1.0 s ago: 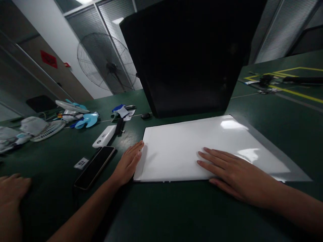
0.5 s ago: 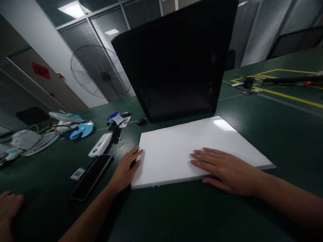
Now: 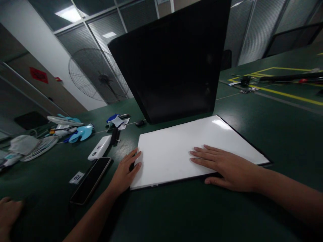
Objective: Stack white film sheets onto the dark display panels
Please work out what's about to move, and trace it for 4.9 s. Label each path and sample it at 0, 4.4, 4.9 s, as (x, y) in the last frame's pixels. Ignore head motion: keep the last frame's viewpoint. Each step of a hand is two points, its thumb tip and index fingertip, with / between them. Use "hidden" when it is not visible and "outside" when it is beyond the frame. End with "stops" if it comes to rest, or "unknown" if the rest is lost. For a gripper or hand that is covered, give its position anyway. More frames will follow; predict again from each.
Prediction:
dark flat display panel: hidden (208, 179) (182, 154)
left hand: (140, 163)/(140, 153) (128, 155)/(137, 153) (138, 161)/(142, 156)
right hand: (206, 181)/(189, 160) (256, 240)/(224, 211) (253, 125)/(251, 118)

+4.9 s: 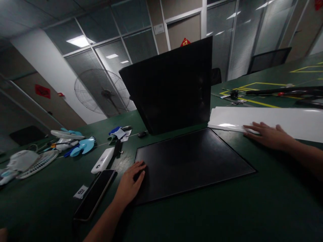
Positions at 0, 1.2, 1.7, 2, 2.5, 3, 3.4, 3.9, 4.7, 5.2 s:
grayish translucent film sheet: (267, 121) (273, 122) (278, 119) (263, 125) (231, 137) (186, 158) (183, 161) (187, 160) stops
left hand: (143, 171)/(146, 166) (141, 169)/(137, 163) (141, 168)/(137, 163) (142, 169)/(136, 163) (137, 166)/(136, 162) (140, 164)/(134, 158) (142, 159)/(138, 151) (143, 155)/(139, 147) (140, 154)/(142, 147) (141, 151)/(140, 145)
right hand: (244, 134)/(243, 127) (259, 128)/(260, 120) (282, 119)/(280, 126) unknown

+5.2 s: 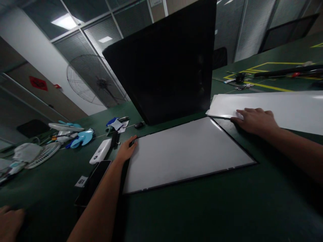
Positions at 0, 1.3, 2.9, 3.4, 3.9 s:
opaque white film sheet: (267, 109) (239, 85) (184, 152) (181, 151) (181, 151)
translucent white film sheet: hidden hidden (265, 107) (251, 100) (225, 127)
left hand: (137, 142)/(137, 136) (140, 152)/(136, 144) (137, 153)/(139, 145) stops
right hand: (231, 116)/(237, 112) (257, 113)/(252, 98) (241, 119)/(247, 109) (258, 110)/(260, 114) (222, 153)/(213, 150)

